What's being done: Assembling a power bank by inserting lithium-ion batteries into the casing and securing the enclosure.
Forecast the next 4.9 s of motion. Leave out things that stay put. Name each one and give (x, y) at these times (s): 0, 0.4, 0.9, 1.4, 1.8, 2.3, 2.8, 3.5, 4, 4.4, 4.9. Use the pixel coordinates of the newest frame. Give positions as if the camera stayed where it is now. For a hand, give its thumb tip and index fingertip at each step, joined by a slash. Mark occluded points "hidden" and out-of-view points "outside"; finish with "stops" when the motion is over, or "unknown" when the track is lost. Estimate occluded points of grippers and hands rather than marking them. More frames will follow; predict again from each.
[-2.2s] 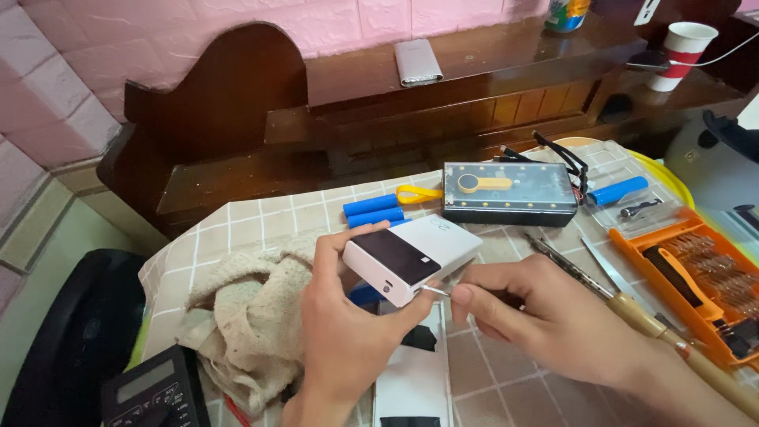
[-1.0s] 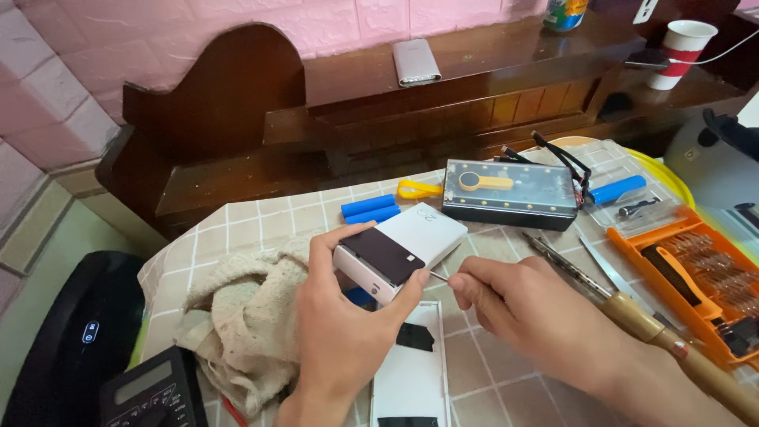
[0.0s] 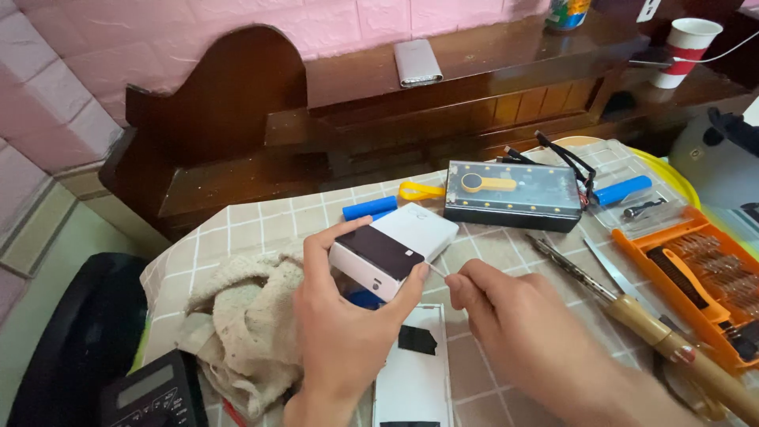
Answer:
white power bank casing: (395, 249) (400, 258) (393, 336) (369, 351) (375, 350) (385, 351) (383, 353) (379, 357) (377, 351) (462, 351) (483, 363)
black display cover panel: (379, 251) (348, 240) (385, 260) (393, 282) (397, 283) (405, 285) (406, 286) (405, 281) (400, 276) (430, 275) (443, 280)
blue-handled screwdriver: (492, 308) (528, 336) (537, 355) (535, 332) (536, 325) (538, 334) (542, 334) (545, 332) (535, 318) (516, 296) (519, 313)
left hand: (422, 272)/(365, 225) (351, 246)/(353, 219) (334, 232)/(401, 221) (368, 246)/(414, 250) (373, 247)/(438, 272) (378, 244)/(439, 272) (380, 244)/(427, 268) (380, 243)/(428, 262) (373, 237)/(418, 256) (398, 256)/(439, 249) (445, 288)/(442, 264)
right hand: (454, 284)/(466, 312) (475, 289)/(474, 341) (456, 315)/(463, 352) (465, 317)/(495, 348) (457, 311)/(487, 344) (454, 323)/(487, 356) (453, 323)/(499, 355) (458, 318)/(484, 359) (462, 304)/(484, 343) (460, 315)/(435, 251) (446, 311)/(427, 276)

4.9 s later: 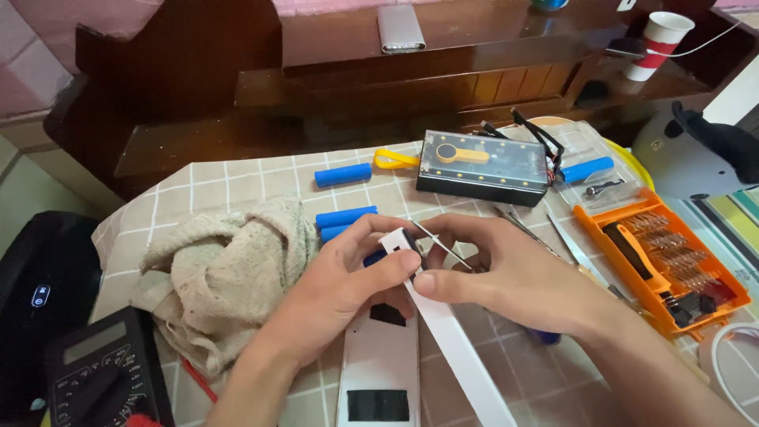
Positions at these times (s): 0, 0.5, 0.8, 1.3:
black display cover panel: (414, 247) (421, 242) (425, 242) (434, 253)
left hand: (415, 252)/(414, 232) (419, 246)/(418, 258) (417, 239)/(424, 255) (426, 250)/(430, 263)
right hand: (415, 275)/(399, 244) (417, 258)/(417, 260) (418, 251)/(422, 262) (426, 266)/(436, 264)

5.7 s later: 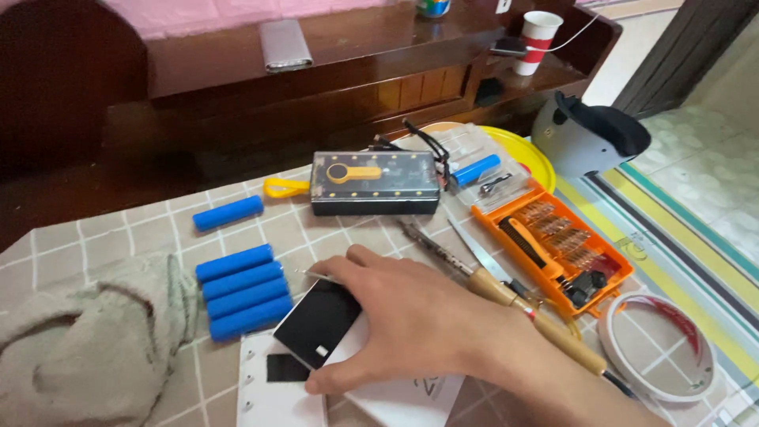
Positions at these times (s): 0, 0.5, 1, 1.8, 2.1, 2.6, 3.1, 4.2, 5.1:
white power bank casing: (370, 362) (363, 368) (357, 389) (365, 382) (361, 381) (356, 381) (351, 379) (272, 353) (264, 364)
black display cover panel: (318, 323) (311, 327) (304, 337) (337, 315) (328, 315) (324, 318) (323, 323) (268, 274) (262, 288)
blue-handled screwdriver: (397, 297) (383, 300) (381, 317) (401, 307) (389, 301) (396, 302) (383, 298) (401, 294) (405, 303)
right hand: (312, 393)/(312, 276) (301, 402)/(308, 284) (306, 315)/(305, 306) (325, 293)/(324, 293) (322, 286)/(329, 294) (328, 321)/(323, 295) (329, 315)/(325, 295) (332, 267)/(339, 285) (329, 282)/(325, 324)

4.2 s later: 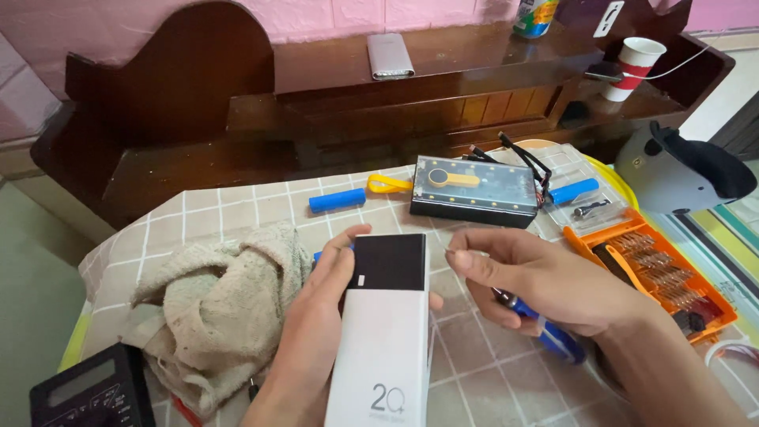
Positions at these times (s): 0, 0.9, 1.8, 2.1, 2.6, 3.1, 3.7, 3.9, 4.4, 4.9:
white power bank casing: (384, 332) (382, 340) (390, 350) (389, 350) (398, 353) (425, 354) (413, 289) (417, 271) (467, 306) (357, 235)
black display cover panel: (387, 262) (385, 273) (394, 282) (397, 287) (407, 293) (424, 299) (344, 255) (358, 257) (416, 352) (350, 286)
blue-handled screwdriver: (512, 301) (512, 310) (523, 333) (518, 324) (509, 303) (509, 306) (529, 310) (531, 319) (540, 295) (493, 308)
left hand: (354, 245)/(383, 232) (396, 276)/(389, 243) (362, 252)/(396, 248) (367, 256)/(405, 259) (379, 259)/(420, 256) (399, 284)/(418, 263) (334, 283)/(330, 226) (368, 299)/(337, 230) (413, 281)/(445, 277) (322, 238)/(379, 248)
right hand: (450, 265)/(448, 283) (442, 278)/(429, 316) (435, 314)/(455, 354) (448, 292)/(459, 337) (433, 272)/(444, 299) (441, 258)/(450, 276) (471, 226)/(441, 274) (472, 227)/(474, 289) (493, 217)/(469, 227) (450, 263)/(452, 297)

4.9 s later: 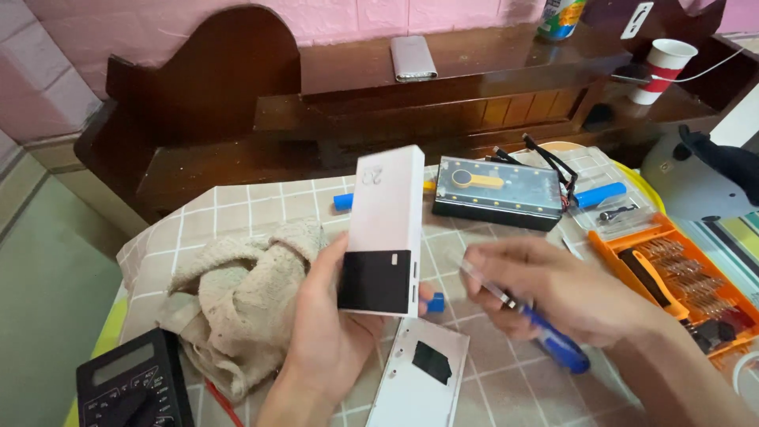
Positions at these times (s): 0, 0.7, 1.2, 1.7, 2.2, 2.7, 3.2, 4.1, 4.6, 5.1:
white power bank casing: (383, 232) (388, 244) (388, 245) (399, 256) (391, 256) (410, 266) (392, 259) (400, 252) (395, 262) (389, 279)
black display cover panel: (375, 281) (386, 298) (387, 301) (400, 304) (391, 304) (407, 315) (392, 304) (423, 275) (456, 281) (455, 281)
blue-handled screwdriver: (517, 307) (511, 311) (514, 314) (514, 313) (516, 313) (517, 321) (518, 315) (525, 304) (517, 299) (520, 289)
left hand: (349, 234)/(404, 246) (368, 262)/(393, 243) (367, 267)/(403, 270) (389, 264)/(412, 261) (356, 247)/(405, 268) (375, 249)/(407, 269) (360, 244)/(405, 268) (372, 237)/(424, 247) (440, 282)/(414, 260) (442, 310)/(377, 219)
right hand: (474, 262)/(475, 296) (460, 288)/(437, 304) (458, 298)/(447, 320) (459, 295)/(444, 316) (457, 294)/(449, 321) (452, 307)/(450, 340) (457, 298)/(443, 320) (464, 273)/(482, 311) (448, 319)/(431, 268) (454, 314)/(429, 248)

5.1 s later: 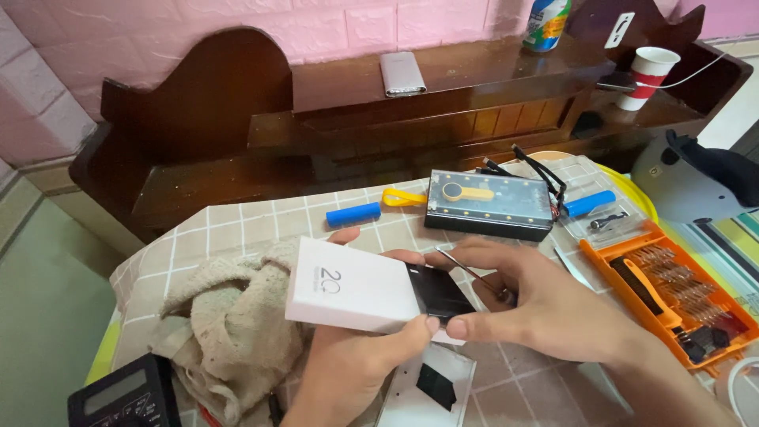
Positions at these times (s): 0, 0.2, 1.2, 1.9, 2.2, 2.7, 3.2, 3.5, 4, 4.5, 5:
white power bank casing: (377, 292) (372, 285) (339, 272) (349, 276) (367, 285) (341, 299) (328, 306) (308, 304) (291, 288) (304, 300) (304, 300)
black display cover panel: (441, 293) (437, 285) (393, 269) (396, 286) (430, 288) (480, 328) stops
blue-handled screwdriver: (508, 298) (508, 295) (515, 307) (521, 304) (510, 303) (551, 304) (523, 323) (516, 307) (517, 324) (525, 335) (520, 348)
beige cloth rag: (229, 334) (229, 334) (229, 334) (229, 334) (229, 334) (229, 334) (229, 334) (229, 334) (229, 334) (229, 334) (203, 297)
left hand: (430, 322)/(364, 232) (416, 308)/(360, 243) (365, 292)/(337, 226) (369, 300)/(365, 225) (400, 296)/(392, 255) (265, 252)/(374, 252) (290, 262)/(340, 292) (260, 257)/(341, 252) (273, 258)/(261, 254) (262, 261)/(251, 237) (209, 319)/(174, 302)
right hand: (442, 325)/(418, 259) (447, 316)/(422, 258) (456, 282)/(420, 249) (461, 259)/(432, 257) (439, 335)/(419, 271) (473, 252)/(451, 249) (457, 287)/(428, 293) (461, 253)/(441, 271) (468, 275)/(472, 286) (446, 303)/(430, 302) (453, 292)/(447, 301)

